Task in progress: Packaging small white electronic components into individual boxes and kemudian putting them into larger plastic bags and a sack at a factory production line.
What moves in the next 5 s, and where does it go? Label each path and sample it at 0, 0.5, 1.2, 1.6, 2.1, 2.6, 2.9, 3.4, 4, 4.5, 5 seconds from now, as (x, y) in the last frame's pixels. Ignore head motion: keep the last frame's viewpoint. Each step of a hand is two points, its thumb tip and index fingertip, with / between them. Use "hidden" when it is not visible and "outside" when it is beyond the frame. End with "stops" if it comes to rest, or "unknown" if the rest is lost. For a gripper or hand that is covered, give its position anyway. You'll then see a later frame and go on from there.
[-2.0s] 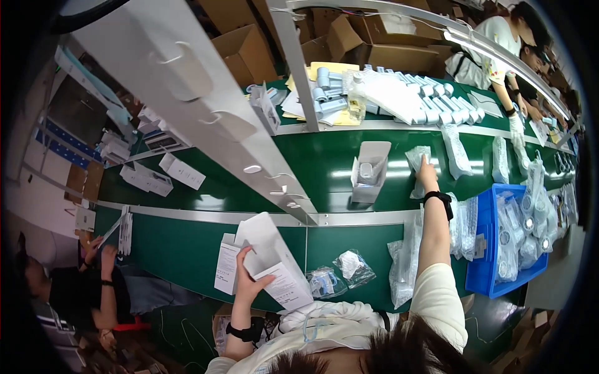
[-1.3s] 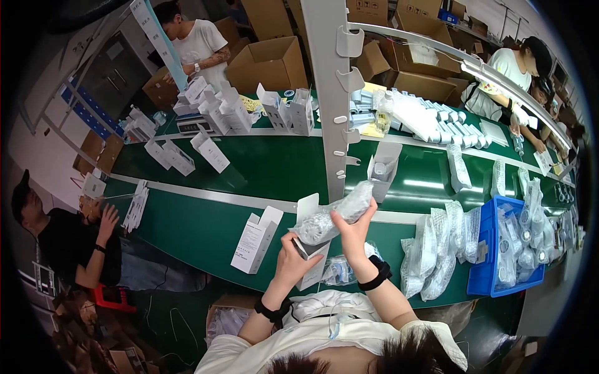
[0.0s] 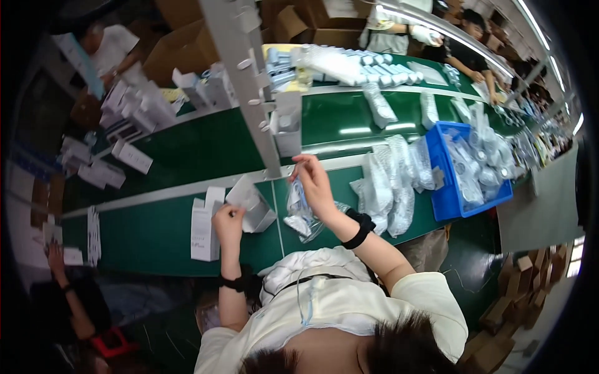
white product box: (251, 206) (241, 211) (291, 208) (315, 112) (289, 118) stops
white product box: (206, 229) (206, 229) (206, 229) (206, 233) (231, 232) (267, 197) (293, 196) (281, 200) (258, 201) stops
bubble-wrapped handheld fan: (379, 106) (379, 106) (379, 106) (379, 106) (343, 113) (331, 131) (323, 147) (301, 172) (260, 209) hidden hidden
small clear accessory bag: (299, 208) (246, 214) (290, 212) (315, 115) (299, 119) (299, 119) hidden hidden hidden hidden hidden
small clear accessory bag: (327, 209) (327, 209) (327, 209) (327, 209) (327, 209) (327, 209) (327, 209) (327, 209) (327, 214) (253, 212) (263, 214)
left hand: (242, 212)/(236, 213) (238, 215)/(235, 217) (265, 214)/(258, 203) (208, 225)/(192, 209) (229, 231)/(211, 214) (275, 220)/(256, 195) (303, 206)/(275, 183) (298, 214)/(265, 199) (268, 217)/(253, 206) (252, 208)/(249, 207) (257, 209)/(253, 209)
right hand: (291, 174)/(288, 164) (250, 226)/(243, 217) (297, 224)/(293, 182) (317, 125)/(327, 101) (345, 122)/(349, 111) (328, 126)/(338, 108) (332, 135)/(353, 122) (294, 183)/(316, 152) (336, 215)/(330, 200) (269, 215)/(260, 208) (278, 233)/(276, 218)

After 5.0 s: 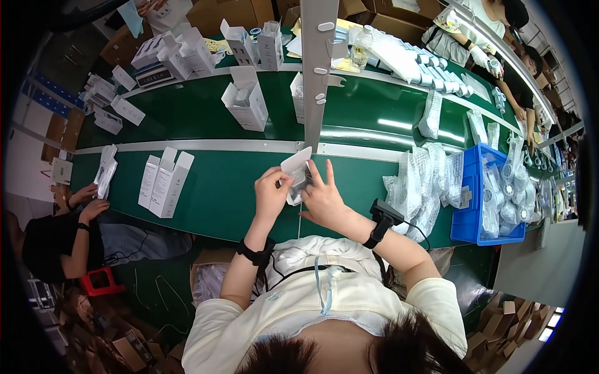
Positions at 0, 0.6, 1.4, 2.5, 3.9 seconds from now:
white product box: (298, 180) (305, 176) (323, 94) stops
white product box: (169, 186) (167, 185) (254, 209) (345, 159) (335, 166)
white product box: (150, 182) (150, 182) (230, 198) (241, 195) (241, 195)
bubble-wrapped handheld fan: hidden hidden (407, 184) (406, 181) (337, 171)
small clear accessory bag: (298, 190) (302, 185) (372, 90) (372, 90) hidden
left hand: (289, 180)/(285, 179) (203, 163)/(185, 148) (252, 196)/(226, 176) (340, 187)/(336, 159) (336, 193)/(316, 173)
right hand: (303, 211)/(305, 194) (311, 204)/(328, 161) (355, 164)/(369, 142) (403, 180)/(411, 166) (364, 203)/(360, 188)

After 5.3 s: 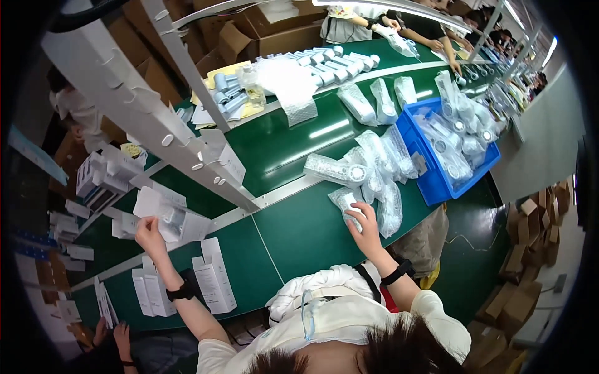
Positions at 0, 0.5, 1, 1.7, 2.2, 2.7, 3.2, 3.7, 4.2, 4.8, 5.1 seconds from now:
white product box: (173, 220) (175, 190) (175, 190) (175, 190) hidden hidden hidden hidden hidden hidden hidden
bubble-wrapped handheld fan: (348, 208) (361, 223) stops
bubble-wrapped handheld fan: (357, 104) (357, 104) (354, 100) (320, 146) (328, 170) (334, 177) (323, 181) stops
bubble-wrapped handheld fan: (383, 101) (383, 101) (383, 101) (349, 123) (343, 153) (370, 148) stops
bubble-wrapped handheld fan: (405, 92) (405, 92) (368, 103) (336, 113) (343, 141) (376, 126) stops
bunch of clear accessory bags: hidden hidden hidden hidden hidden hidden hidden (426, 173) (428, 167) (446, 155) (442, 131)
left hand: (157, 218)/(155, 218) (177, 213)/(167, 208) (346, 118)/(334, 105) (315, 158)/(304, 139) (323, 177)/(310, 165) (322, 176)/(306, 161) (423, 140)/(427, 128) (423, 171)/(412, 145) (433, 192)/(426, 164) (437, 162)/(433, 151) (410, 144)/(403, 125)
right hand: (348, 223)/(346, 214) (383, 211)/(382, 201) (386, 84)/(392, 82) (326, 125)/(323, 118) (330, 155)/(325, 148) (433, 148)/(431, 140) (432, 188)/(419, 180) (449, 175)/(450, 170) (453, 165)/(453, 163) (451, 160)/(451, 158) (451, 160)/(451, 158)

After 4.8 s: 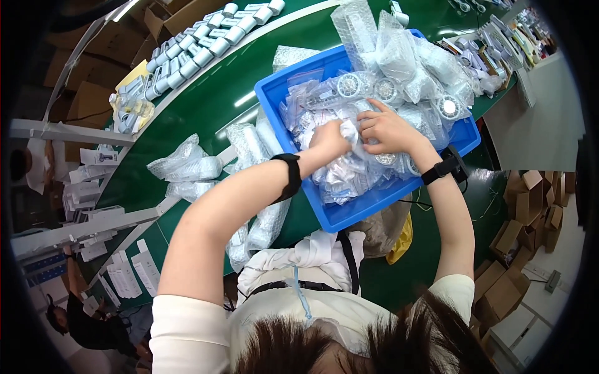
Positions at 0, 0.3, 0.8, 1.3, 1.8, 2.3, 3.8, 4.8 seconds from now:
bubble-wrapped handheld fan: (174, 159) (174, 159) (174, 159) (174, 159) (174, 159) (174, 159) (174, 159) (179, 200)
bunch of clear accessory bags: (344, 145) (190, 182) (183, 236) (185, 211) (185, 211) (185, 211) (166, 244) (147, 250)
bunch of clear accessory bags: hidden hidden (347, 179) (350, 177) (379, 168) (379, 170) (159, 250) (139, 263)
left hand: (344, 147)/(342, 128) (201, 176)/(196, 144) (194, 240)/(172, 217) (342, 181)/(364, 172) (399, 182)/(410, 158) (383, 183)/(393, 173) (178, 249)/(169, 240) (145, 265)/(139, 250)
right hand: (369, 146)/(371, 141) (371, 143)/(374, 140) (372, 140)/(373, 137) (376, 139)/(374, 135) (383, 134)/(383, 131) (382, 131)/(382, 131) (176, 242)/(171, 239) (152, 220)/(156, 201)

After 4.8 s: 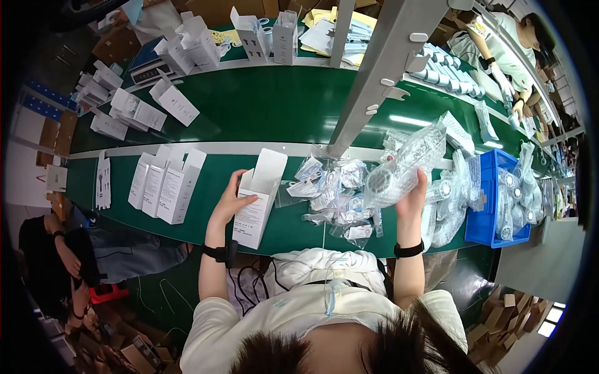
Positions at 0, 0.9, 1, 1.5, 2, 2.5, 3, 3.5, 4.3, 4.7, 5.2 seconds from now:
white product box: (256, 201) (284, 195) (281, 178) (264, 208) (257, 209) (248, 207) (247, 203) (275, 80) (225, 85) stops
white product box: (181, 190) (181, 190) (181, 190) (181, 190) (181, 190) (181, 190) (181, 190) (206, 189) (274, 205) (295, 187) (303, 174)
white product box: (158, 185) (158, 185) (158, 185) (158, 185) (158, 185) (158, 185) (158, 185) (181, 187) (201, 195) stops
white product box: (140, 181) (140, 181) (140, 181) (140, 181) (140, 181) (140, 181) (140, 181) (161, 177) (177, 190) stops
bubble-wrapped handheld fan: (404, 166) (299, 168) (284, 182) (270, 208) hidden hidden hidden hidden hidden hidden hidden
bubble-wrapped handheld fan: (457, 133) (457, 133) (457, 133) (457, 133) (457, 133) (457, 133) (457, 133) (457, 133) (457, 133) (404, 115) (435, 121)
small clear accessory bag: hidden hidden hidden (354, 176) (264, 210) (263, 210) (279, 205) (295, 85) hidden hidden hidden
left hand: (261, 200)/(252, 173) (302, 199)/(273, 200) (298, 199)/(264, 197) (269, 222)/(254, 209) (256, 209)/(252, 208) (252, 206)/(247, 206) (255, 201)/(251, 196) (169, 186)/(152, 183) (278, 220)/(246, 194) (297, 220)/(273, 183) (310, 201)/(287, 180)
right hand: (412, 169)/(405, 153) (293, 189)/(305, 167) (302, 196)/(307, 179) (352, 176)/(355, 166) (283, 232)/(280, 227) (277, 224)/(274, 219) (280, 219)/(276, 184) (282, 98)/(306, 68) (272, 219)/(282, 181) (407, 126)/(407, 113) (435, 113)/(458, 99)

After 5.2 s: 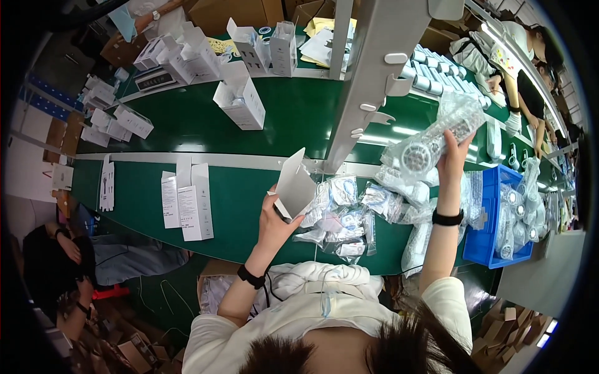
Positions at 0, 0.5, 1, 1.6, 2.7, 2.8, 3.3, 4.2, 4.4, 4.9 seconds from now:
white product box: (295, 190) (271, 210) (232, 214) (233, 218) (270, 105) stops
white product box: (196, 206) (196, 206) (196, 206) (196, 206) (212, 195) (233, 200) (249, 207) (291, 216) (269, 206) (249, 204)
bubble-wrapped handheld fan: (435, 140) (270, 213) (228, 228) hidden hidden hidden hidden hidden hidden hidden
bubble-wrapped handheld fan: (467, 142) (467, 142) (467, 142) (467, 142) (467, 142) (467, 142) (402, 118) (330, 244) (273, 248) (237, 231)
small clear accessory bag: (300, 178) (299, 178) (299, 177) (236, 219) hidden hidden hidden hidden hidden hidden
left hand: (302, 217)/(278, 195) (289, 218)/(256, 210) (246, 231)/(221, 225) (229, 216)/(224, 219) (214, 201)/(202, 191) (232, 208)/(219, 191) (248, 216)/(223, 191) (303, 232)/(268, 210) (295, 224)/(259, 213) (256, 220)/(242, 212)
right hand: (437, 131)/(463, 115) (277, 207)/(286, 183) (304, 181)/(305, 160) (251, 244)/(242, 234) (315, 206)/(312, 199) (396, 160)/(400, 152) (402, 124)/(410, 109) (315, 195)/(359, 173) (309, 209)/(316, 194) (357, 194)/(356, 179)

